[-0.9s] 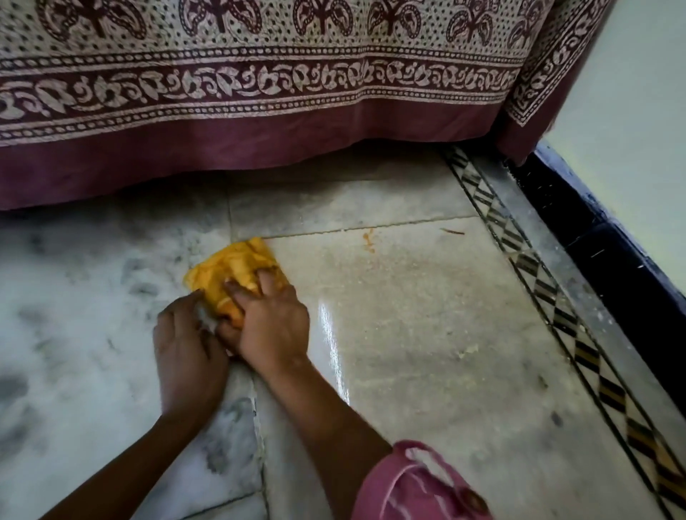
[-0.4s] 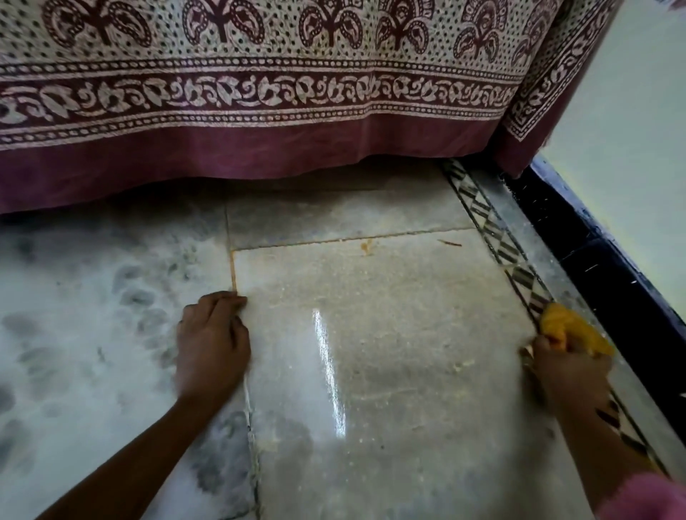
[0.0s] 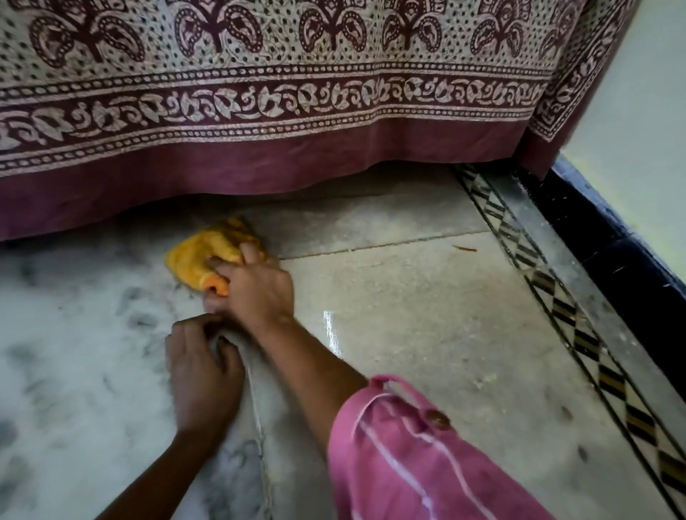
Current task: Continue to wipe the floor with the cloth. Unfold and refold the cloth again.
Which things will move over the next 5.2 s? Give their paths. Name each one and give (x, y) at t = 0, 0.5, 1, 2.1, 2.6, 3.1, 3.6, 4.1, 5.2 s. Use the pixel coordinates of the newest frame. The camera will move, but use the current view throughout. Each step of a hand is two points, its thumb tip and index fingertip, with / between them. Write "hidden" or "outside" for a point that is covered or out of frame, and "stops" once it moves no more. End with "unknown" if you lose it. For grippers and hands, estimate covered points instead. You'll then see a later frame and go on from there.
yellow-orange cloth: (212, 257) (563, 284) (217, 256) (445, 336) (418, 310) (545, 425) (303, 407) (336, 439) hidden
left hand: (223, 341)/(219, 323) (235, 341)/(237, 322) (233, 337)/(221, 313) (247, 387)/(239, 356) (235, 402)/(238, 361) (223, 396)/(233, 361) (236, 378)/(222, 353) (299, 407)/(284, 357) unknown
right hand: (204, 296)/(208, 259) (535, 293)/(557, 299) (228, 281)/(225, 245) (436, 379)/(447, 336) (396, 343)/(409, 309) (553, 470)/(536, 402) (312, 467)/(301, 408) (313, 411)/(278, 323) unknown

